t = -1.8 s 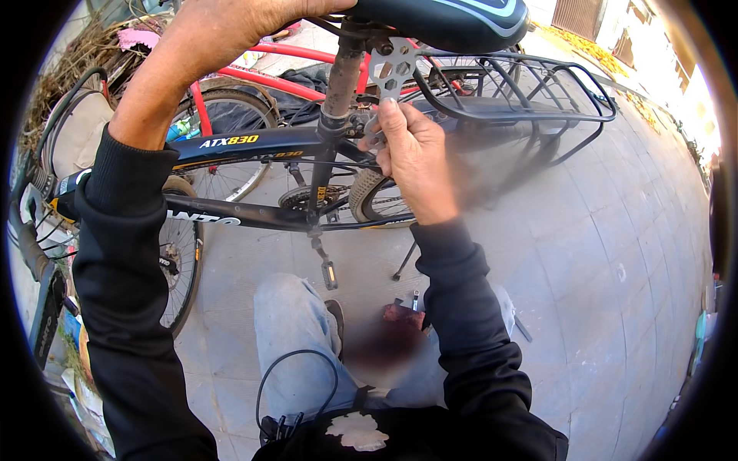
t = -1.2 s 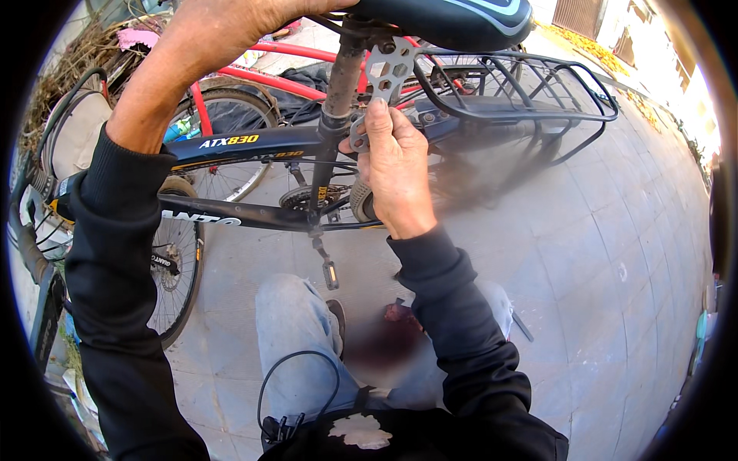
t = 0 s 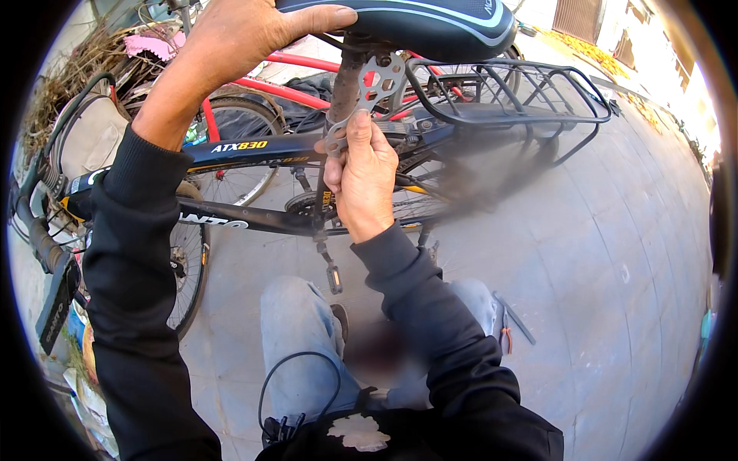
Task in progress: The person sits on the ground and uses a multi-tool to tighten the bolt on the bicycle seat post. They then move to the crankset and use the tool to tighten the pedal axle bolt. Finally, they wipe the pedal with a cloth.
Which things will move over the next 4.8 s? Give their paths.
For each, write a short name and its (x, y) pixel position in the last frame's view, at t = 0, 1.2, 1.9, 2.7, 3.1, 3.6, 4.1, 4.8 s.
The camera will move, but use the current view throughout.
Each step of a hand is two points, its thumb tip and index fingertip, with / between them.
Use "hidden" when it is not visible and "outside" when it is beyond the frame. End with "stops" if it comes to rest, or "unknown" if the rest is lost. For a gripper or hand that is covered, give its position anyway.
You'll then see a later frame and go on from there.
flat silver multi-hole wrench: (363, 104) (364, 100) (404, 114) (404, 119) (396, 123) (400, 118) (391, 147) (358, 238)
left hand: (346, 17)/(294, 19) (334, 22)/(292, 18) (336, 29)/(295, 17) (329, 22)/(282, 20) (424, 33)/outside (373, 10)/outside (306, 264)/(295, 246) (355, 279)/(350, 267)
right hand: (367, 109)/(338, 134) (333, 115)/(353, 138) (388, 127)/(393, 130) (391, 137)/(394, 135) (385, 135)/(388, 135) (386, 130)/(390, 131) (374, 164)/(379, 170) (352, 253)/(363, 257)

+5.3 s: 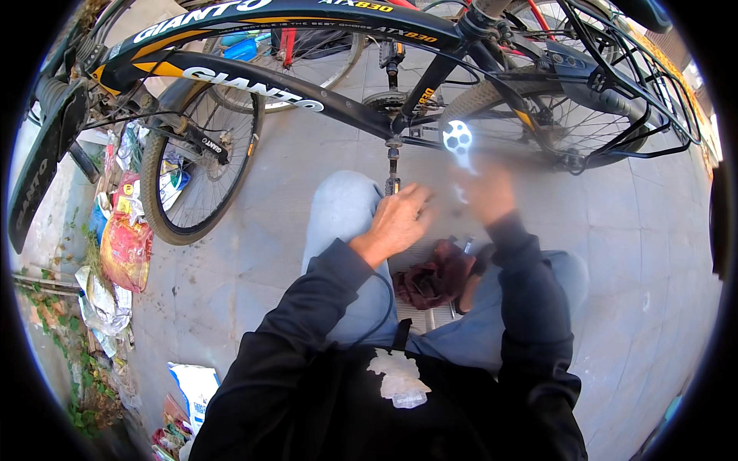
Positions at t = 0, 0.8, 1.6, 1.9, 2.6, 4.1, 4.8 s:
flat silver multi-hole wrench: (462, 157) (456, 166) (454, 170) (459, 168) (442, 169) (462, 177) (443, 201)
left hand: (434, 208)/(432, 195) (444, 216)/(442, 204) (446, 220)/(444, 210) (451, 221)/(448, 212) (441, 222)/(438, 217) (432, 224)/(435, 210) (431, 215)/(436, 204)
right hand: (454, 168)/(461, 170) (448, 174)/(454, 178) (447, 176)/(453, 180) (450, 177)/(456, 184) (438, 185)/(451, 189) (458, 190)/(468, 192) (439, 210)/(446, 217)

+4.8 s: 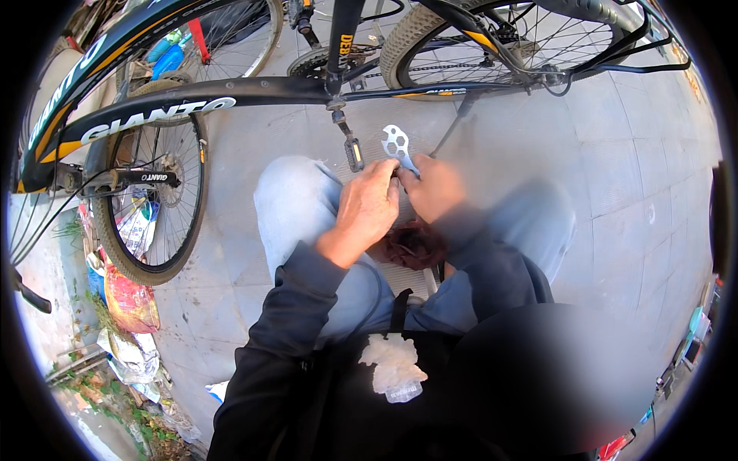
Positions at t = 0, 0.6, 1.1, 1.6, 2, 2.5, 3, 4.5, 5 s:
flat silver multi-hole wrench: (405, 158) (390, 145) (433, 102) (506, 57) (491, 55) (438, 116) (430, 133) (418, 149) (401, 143)
bicycle pedal on crank arm: (354, 154) (354, 154) (354, 154) (354, 154) (354, 154) (353, 150) (354, 155) (350, 158) (304, 167)
left hand: (394, 180)/(397, 165) (392, 157)/(401, 164) (230, 171)/(232, 157) (151, 156)/(152, 153) (220, 110)/(220, 111) (370, 158)/(353, 162) (367, 167)/(353, 171) (357, 167)/(350, 175) (311, 175)/(306, 182)
right hand: (402, 171)/(414, 175) (396, 158)/(407, 166) (430, 120)/(425, 117) (507, 58)/(491, 55) (481, 47)/(467, 53) (429, 128)/(425, 139) (424, 154)/(429, 164) (422, 172)/(432, 183) (407, 161)/(417, 164)

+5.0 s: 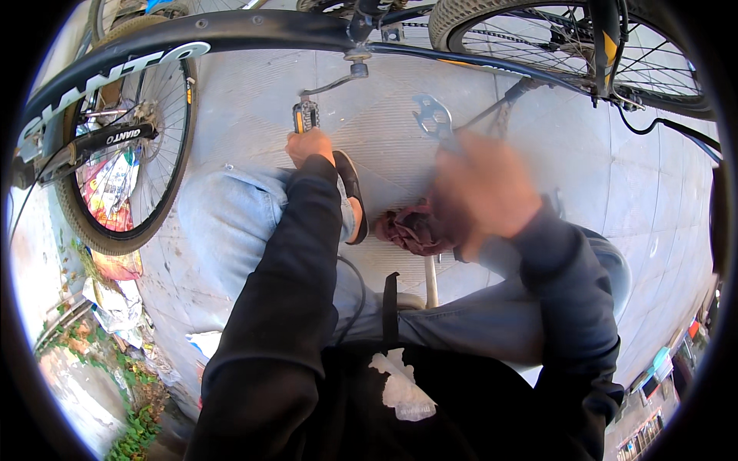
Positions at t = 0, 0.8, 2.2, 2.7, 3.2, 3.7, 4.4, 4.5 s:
flat silver multi-hole wrench: (444, 134) (419, 80) (392, 65) (394, 64) (436, 69) (423, 60) (418, 69) (418, 69)
bicycle pedal on crank arm: (306, 120) (263, 133) (265, 133) stops
left hand: (313, 129)/(307, 136) (279, 132)/(266, 131) (280, 120)/(267, 128) (280, 118)/(265, 129) (284, 111)/(267, 119) (283, 111)/(270, 120) (281, 115)/(267, 126) (281, 115)/(267, 125)
right hand: (448, 162)/(459, 166) (424, 91)/(425, 85) (407, 74)/(407, 65) (408, 76)/(412, 72) (427, 83)/(430, 81) (439, 58)/(434, 57) (420, 75)/(424, 70) (420, 76)/(423, 70)

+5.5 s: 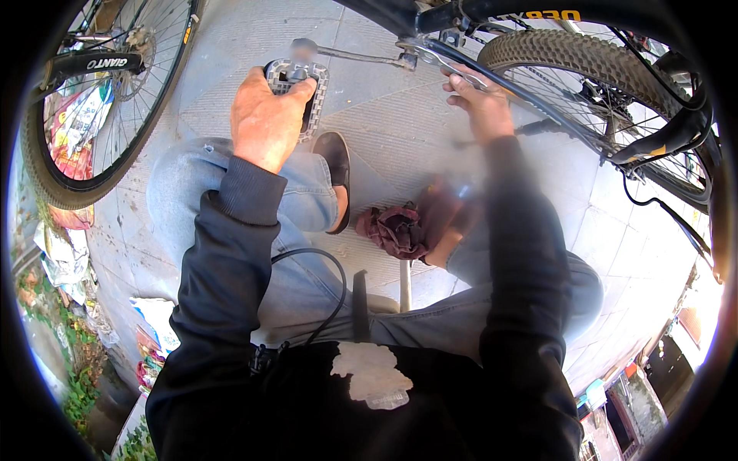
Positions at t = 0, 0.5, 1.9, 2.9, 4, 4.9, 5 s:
flat silver multi-hole wrench: (445, 63) (432, 66) (433, 59) (427, 61) (423, 62) stops
bicycle pedal on crank arm: (297, 97) (293, 98) (325, 89) (317, 89) (304, 95) stops
left hand: (307, 81)/(283, 88) (305, 80)/(284, 85) (336, 72)/(302, 83) (341, 90)/(299, 91) (331, 89)/(293, 91) stops
right hand: (454, 77)/(450, 68) (434, 77)/(433, 69) (444, 64)/(441, 82) (431, 61)/(433, 93) (429, 67)/(425, 80) (411, 79)/(425, 75) (411, 77)/(427, 72)

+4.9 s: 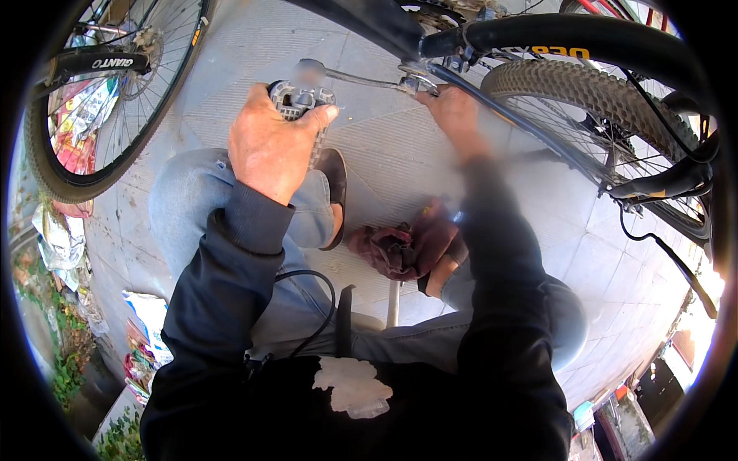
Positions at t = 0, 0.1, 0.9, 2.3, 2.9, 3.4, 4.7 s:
flat silver multi-hole wrench: (427, 85) (425, 85) (423, 85) (423, 91) (441, 117) (435, 97) (424, 103)
bicycle pedal on crank arm: (302, 114) (301, 114) (303, 116) (303, 116) (296, 118) (298, 117) (349, 133)
left hand: (333, 111)/(292, 108) (330, 110)/(290, 108) (330, 113)/(291, 110) (331, 108)/(293, 105) (327, 108)/(297, 103) (326, 109)/(294, 102) (386, 118)/(365, 105)
right hand: (413, 99)/(428, 96) (414, 97)/(431, 93) (414, 93)/(428, 94) (412, 100)/(425, 95) (434, 131)/(442, 133) (434, 111)/(445, 111) (412, 121)/(422, 107)

